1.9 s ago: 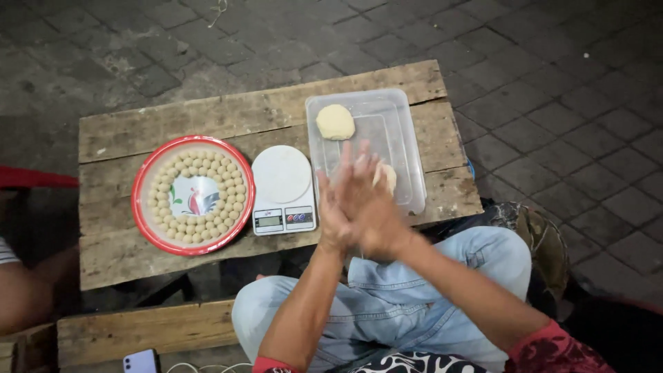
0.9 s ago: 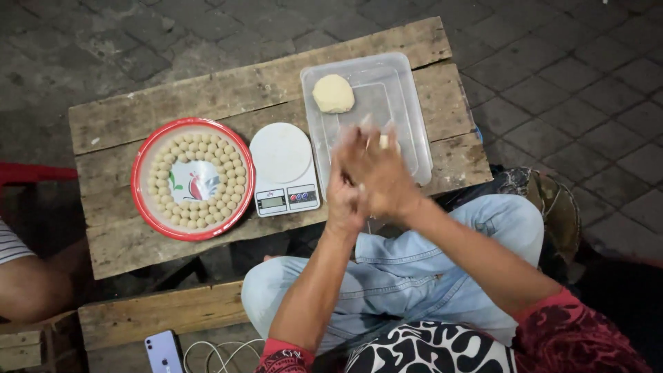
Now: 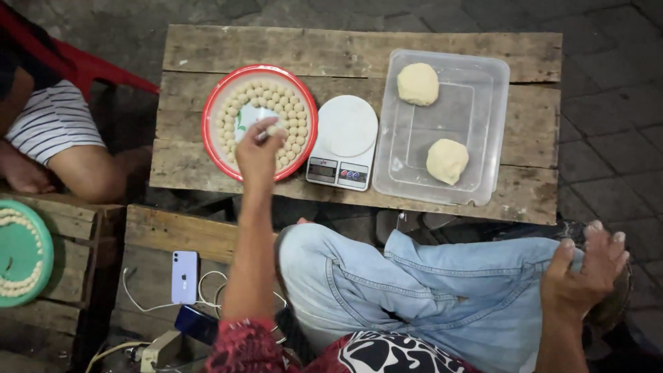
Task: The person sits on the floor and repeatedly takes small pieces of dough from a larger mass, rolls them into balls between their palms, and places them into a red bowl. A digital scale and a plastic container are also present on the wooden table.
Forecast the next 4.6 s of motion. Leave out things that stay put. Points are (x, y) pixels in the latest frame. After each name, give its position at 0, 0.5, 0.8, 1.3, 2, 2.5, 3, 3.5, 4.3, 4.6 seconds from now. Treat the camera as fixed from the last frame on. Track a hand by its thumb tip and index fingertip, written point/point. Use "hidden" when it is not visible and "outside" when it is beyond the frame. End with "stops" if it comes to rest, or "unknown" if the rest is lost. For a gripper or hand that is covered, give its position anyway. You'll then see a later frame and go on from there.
small dough ball: (263, 135) (246, 103) (243, 108) hidden hidden hidden hidden hidden hidden hidden
small dough ball: hidden hidden hidden hidden hidden hidden hidden (464, 174) (434, 137) (361, 120)
left hand: (283, 133)/(277, 118) (243, 105)/(243, 98) (245, 111)/(240, 100) (328, 205)/(339, 191) (428, 179)/(435, 153) (439, 176)/(464, 152) (447, 167)/(470, 147) (448, 171)/(469, 154) (436, 154)/(431, 134) (371, 124)/(367, 115)
right hand: (569, 242)/(591, 230) (554, 231)/(562, 218) (555, 232)/(562, 218) (541, 232)/(549, 234) (446, 189)/(468, 173) (458, 172)/(466, 159) (464, 170)/(478, 157) (460, 177)/(467, 170) (473, 137)/(440, 138) (472, 130)/(457, 129)

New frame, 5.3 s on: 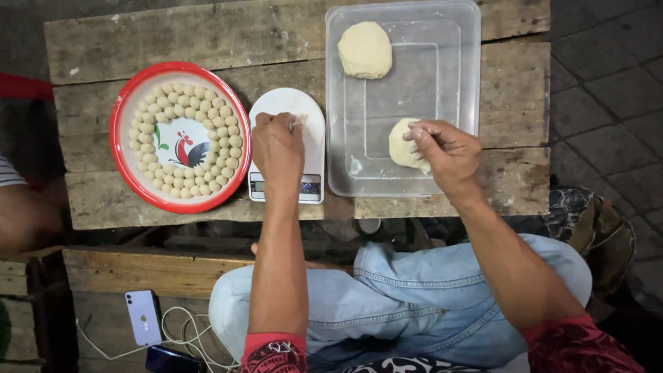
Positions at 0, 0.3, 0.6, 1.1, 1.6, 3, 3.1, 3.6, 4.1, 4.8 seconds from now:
small dough ball: (298, 121) (373, 134) (397, 137) (399, 138) (405, 141) (406, 138) (398, 138) (406, 145) stops
left hand: (297, 129)/(289, 120) (371, 139)/(367, 132) (393, 143)/(390, 125) (398, 137)/(395, 125) (400, 139)/(401, 144) (411, 137)/(412, 140) (404, 140)/(401, 126) (401, 140)/(404, 149) (414, 138)/(406, 134) (399, 140)/(401, 140)
right hand: (415, 131)/(412, 127) (388, 152)/(393, 130) (402, 143)/(402, 128) (404, 147)/(406, 131) (404, 149)/(409, 123) (407, 145)/(412, 136) (404, 148)/(407, 136) (411, 150)/(415, 133) (405, 145)/(414, 139) (410, 146)/(414, 130)

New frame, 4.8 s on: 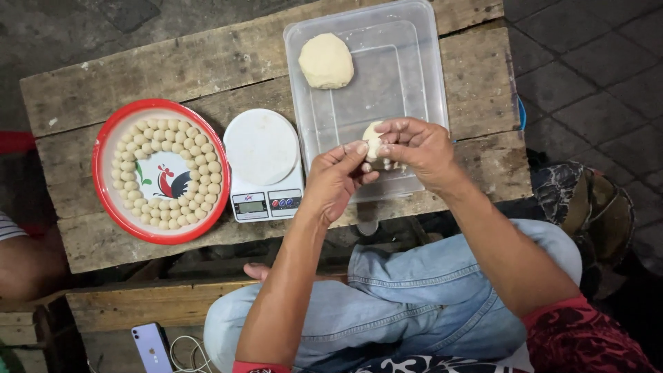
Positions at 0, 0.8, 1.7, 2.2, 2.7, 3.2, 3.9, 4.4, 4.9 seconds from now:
left hand: (366, 147)/(370, 146) (365, 144)/(369, 145) (365, 146)/(367, 141) (366, 144)/(361, 132) (362, 146)/(364, 140) (358, 137)/(371, 139) (339, 265)/(343, 189) (357, 202)/(374, 159) (313, 174)/(353, 152)
right hand: (379, 151)/(381, 134) (378, 152)/(380, 142) (377, 152)/(379, 144) (371, 154)/(373, 138) (378, 156)/(382, 144) (371, 153)/(375, 145) (366, 239)/(359, 151) (332, 251)/(317, 175) (323, 255)/(311, 194)

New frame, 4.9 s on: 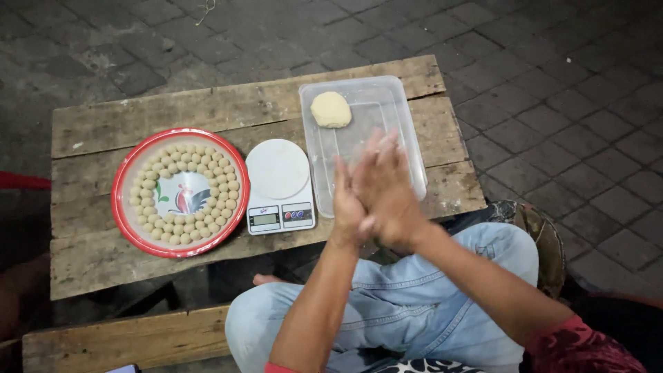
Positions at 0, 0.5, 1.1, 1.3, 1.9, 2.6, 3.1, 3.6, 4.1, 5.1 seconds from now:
small dough ball: hidden hidden hidden hidden (343, 176) (166, 180) (164, 181) hidden hidden hidden
left hand: (346, 162)/(375, 146) (361, 231)/(353, 176) (355, 183)/(370, 145) (390, 173)/(394, 152) (352, 178)/(354, 175) (164, 189)/(152, 185) (163, 188)/(156, 184) (227, 165)/(217, 155) (381, 207)/(388, 173) (380, 205)/(386, 173)
right hand: (356, 221)/(352, 167) (358, 218)/(350, 158) (358, 244)/(348, 181) (368, 215)/(360, 154) (424, 190)/(434, 155) (421, 166)/(420, 154) (417, 167)/(415, 156) (399, 184)/(407, 166) (395, 186)/(397, 170) (400, 182)/(401, 177)

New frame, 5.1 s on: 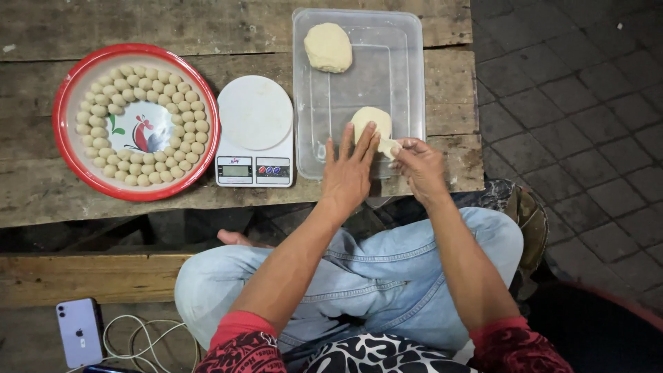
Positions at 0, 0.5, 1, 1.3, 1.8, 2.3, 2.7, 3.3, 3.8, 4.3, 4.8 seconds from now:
small dough ball: (388, 148) (399, 145) (392, 139) (376, 136) (280, 108) (268, 111) (267, 110) (378, 142) (380, 142) (380, 139) (370, 145)
left hand: (365, 171)/(376, 136) (374, 171)/(392, 141) (378, 172)/(381, 140) (388, 148)/(372, 124) (286, 108)/(277, 94) (254, 118)/(242, 94) (264, 117)/(254, 103) (371, 145)/(368, 128) (379, 151)/(375, 135) (373, 146)/(372, 128) (366, 148)/(367, 136)
right hand: (390, 148)/(394, 143) (395, 147)/(401, 142) (400, 149)/(405, 136) (429, 145)/(403, 118) (414, 136)/(405, 123) (399, 140)/(393, 133) (388, 144)/(386, 137) (382, 145)/(382, 139) (382, 145)/(385, 137) (384, 151)/(389, 145) (373, 143)/(374, 148)

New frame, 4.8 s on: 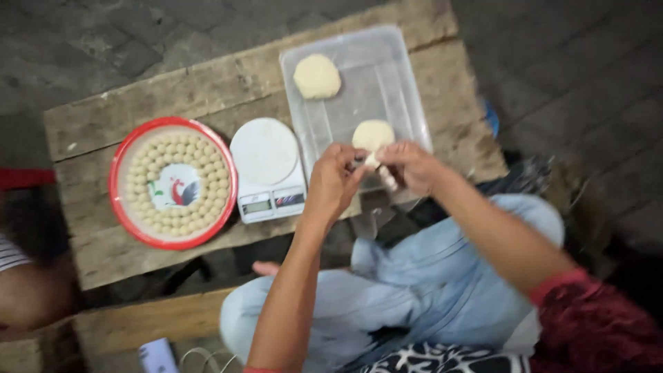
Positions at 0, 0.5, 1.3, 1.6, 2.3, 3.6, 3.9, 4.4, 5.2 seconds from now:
small dough ball: (372, 161) (359, 144) (361, 151) (364, 143) (365, 149) (364, 144) (364, 147) hidden hidden
left hand: (366, 166)/(365, 154) (361, 150)/(354, 141) (353, 140)/(358, 147) (359, 140)/(360, 145) (359, 141)/(361, 146) (363, 140)/(362, 142) (359, 142)/(356, 142) (390, 215)/(400, 206) (383, 270)/(407, 245)
right hand: (378, 156)/(381, 161) (370, 144)/(365, 140) (366, 150)/(365, 138) (365, 143)/(367, 138) (370, 150)/(371, 144) (361, 150)/(364, 141) (365, 150)/(365, 137) (395, 240)/(398, 218) outside/(382, 323)

